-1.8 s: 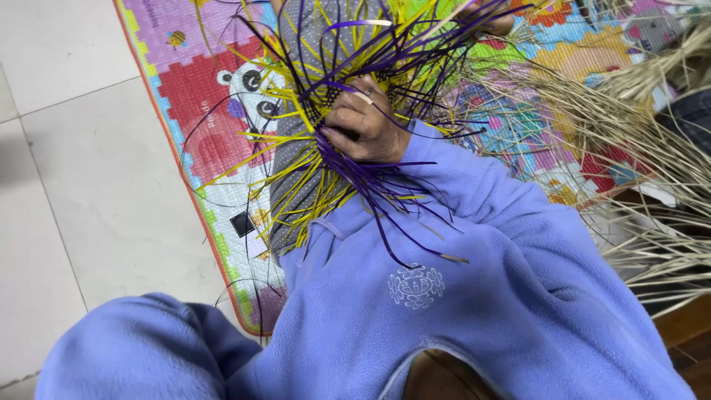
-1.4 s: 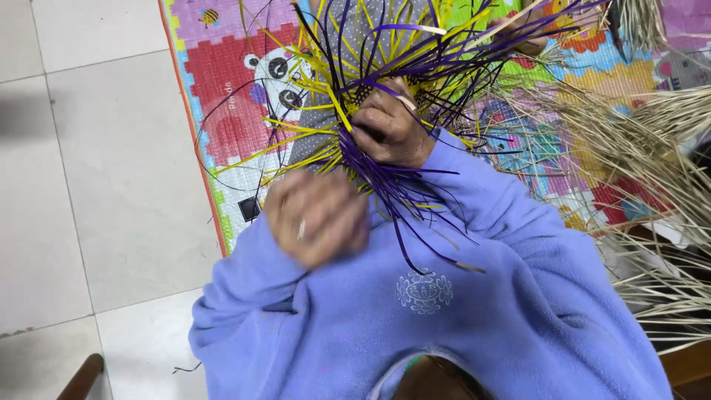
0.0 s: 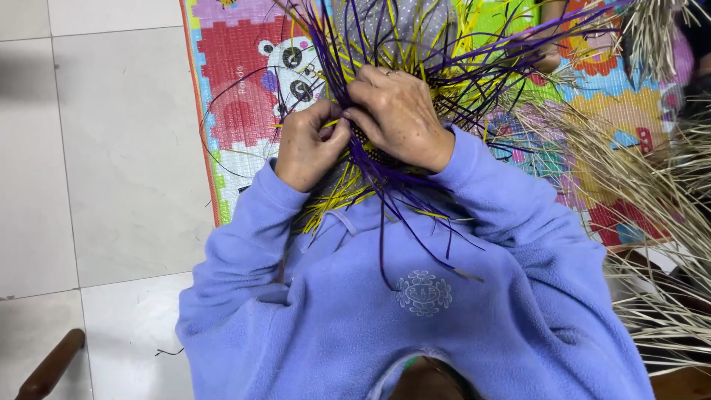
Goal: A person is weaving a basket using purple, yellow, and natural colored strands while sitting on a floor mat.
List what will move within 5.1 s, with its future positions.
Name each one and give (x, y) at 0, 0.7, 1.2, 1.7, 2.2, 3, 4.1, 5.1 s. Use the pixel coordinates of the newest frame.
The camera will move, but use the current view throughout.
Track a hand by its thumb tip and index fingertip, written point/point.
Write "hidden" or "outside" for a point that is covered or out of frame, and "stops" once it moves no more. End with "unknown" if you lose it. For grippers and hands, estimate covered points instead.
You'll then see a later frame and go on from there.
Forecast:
purple and yellow woven basket: (378, 131) (379, 121) (385, 117) (388, 119) (384, 122) (383, 118) (383, 114) (387, 118)
left hand: (343, 125)/(342, 127) (345, 111)/(350, 111) (349, 116)/(349, 117) (349, 117)/(350, 115) (352, 121)/(349, 121) (348, 116)/(344, 123) (352, 108)/(345, 118) (356, 118)/(353, 117)
right hand: (353, 112)/(362, 103) (358, 110)/(364, 112) (360, 101)/(357, 98) (362, 116)/(362, 109) (360, 106)/(355, 102) (369, 122)/(364, 122) (360, 118)/(364, 111) (369, 114)/(360, 103)

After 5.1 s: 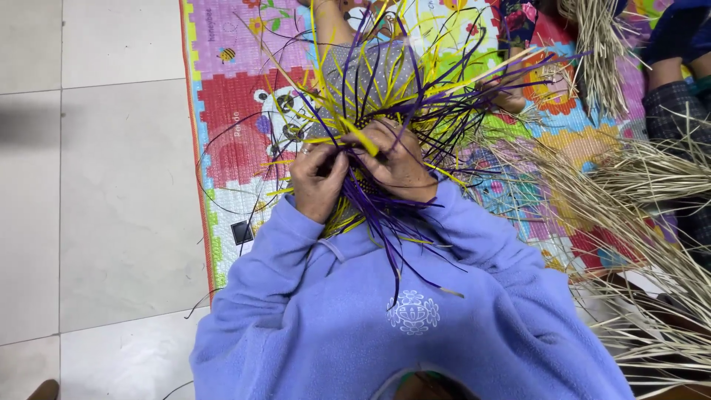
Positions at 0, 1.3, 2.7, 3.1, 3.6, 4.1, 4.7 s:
left hand: (341, 154)/(339, 153) (323, 155)/(323, 147) (329, 155)/(330, 153) (331, 154)/(333, 153) (332, 153)/(333, 151) (331, 153)/(332, 154) (338, 158)/(333, 156)
right hand: (353, 150)/(345, 140) (362, 155)/(352, 146) (335, 145)/(341, 141) (342, 154)/(342, 156) (341, 143)/(343, 139) (344, 146)/(341, 145) (339, 138)/(338, 137)

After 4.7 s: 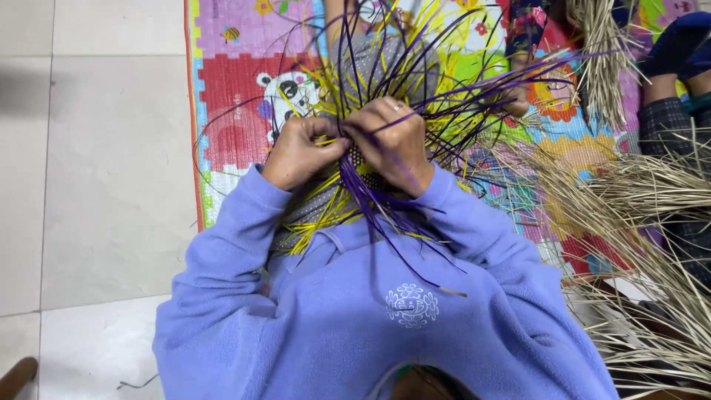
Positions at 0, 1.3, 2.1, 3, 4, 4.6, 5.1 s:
left hand: (343, 148)/(338, 145) (343, 140)/(330, 132) (348, 139)/(333, 130) (340, 137)/(315, 99) (348, 139)/(302, 109) (349, 138)/(321, 110) (301, 134)/(284, 104)
right hand: (348, 127)/(348, 125) (351, 128)/(347, 124) (358, 120)/(343, 128) (357, 139)/(354, 128) (306, 208)/(324, 216) (307, 225)/(291, 221) (390, 163)/(375, 150)

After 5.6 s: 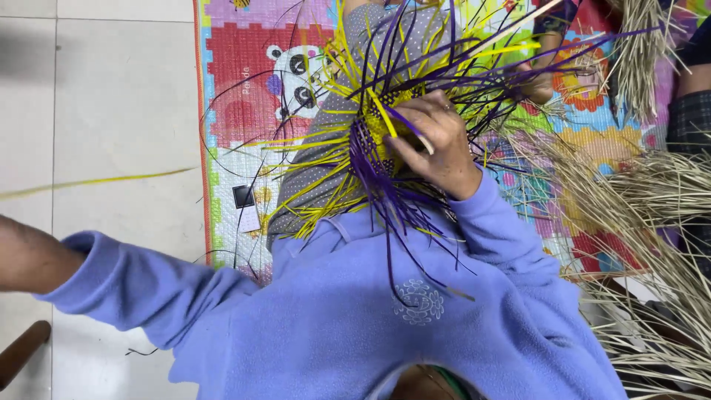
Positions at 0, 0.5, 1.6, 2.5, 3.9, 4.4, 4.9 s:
right hand: (384, 134)/(387, 112) (379, 133)/(384, 118) (357, 109)/(359, 104) (357, 101)/(358, 91) (363, 101)/(365, 96) (367, 121)/(368, 112) (378, 120)/(372, 111)

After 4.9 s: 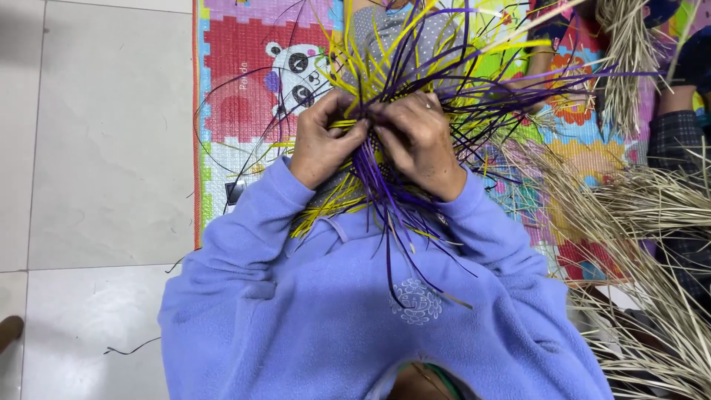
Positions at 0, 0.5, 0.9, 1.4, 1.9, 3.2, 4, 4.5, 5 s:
left hand: (363, 126)/(357, 113) (365, 118)/(369, 116) (342, 118)/(348, 112) (335, 112)/(332, 108) (330, 111)/(344, 110) (356, 124)/(360, 122) (356, 113)/(359, 115) stops
right hand: (379, 125)/(374, 116) (373, 136)/(372, 132) (390, 142)/(388, 115) (374, 131)/(374, 112) (371, 127)/(368, 111) (366, 107)/(365, 105) (372, 128)/(368, 128) (378, 106)/(379, 99) (372, 131)/(372, 128)

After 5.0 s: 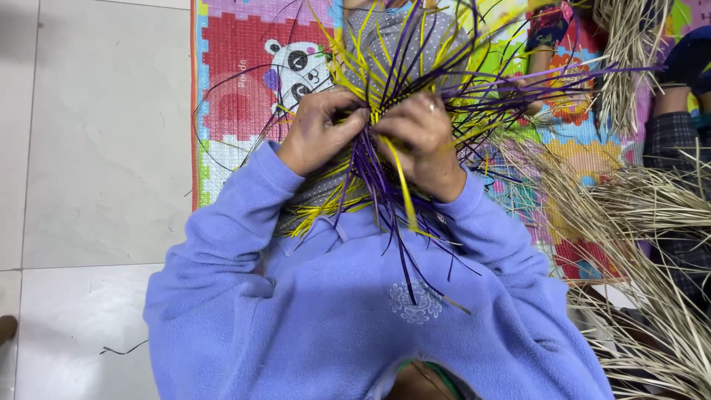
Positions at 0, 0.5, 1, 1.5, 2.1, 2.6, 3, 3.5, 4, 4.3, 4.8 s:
purple and yellow woven basket: (389, 131) (393, 133) (389, 134) (380, 133) (396, 131) (388, 132) (386, 133) (384, 129) (376, 127) (372, 127) (368, 133)
loose yellow strand: hidden hidden hidden hidden hidden hidden hidden (304, 145) (239, 153) (206, 156) (152, 198)
left hand: (362, 115)/(363, 116) (371, 124)/(359, 127) (357, 128)/(354, 142) (330, 141)/(327, 153) (181, 192)/(184, 194) (139, 200)/(139, 198) (260, 147)/(269, 146) (292, 154)/(292, 153) (225, 159)/(227, 156) (209, 159)/(208, 154) (255, 192)/(251, 186)
right hand: (374, 132)/(374, 129) (363, 160)/(371, 153) (370, 185)/(385, 184) (342, 155)/(357, 155) (352, 152)/(364, 153) (344, 149)/(359, 155) (343, 151)/(356, 153) (344, 151)/(356, 153) (346, 159)/(356, 160) (328, 170)/(336, 167) (268, 197)/(253, 182)

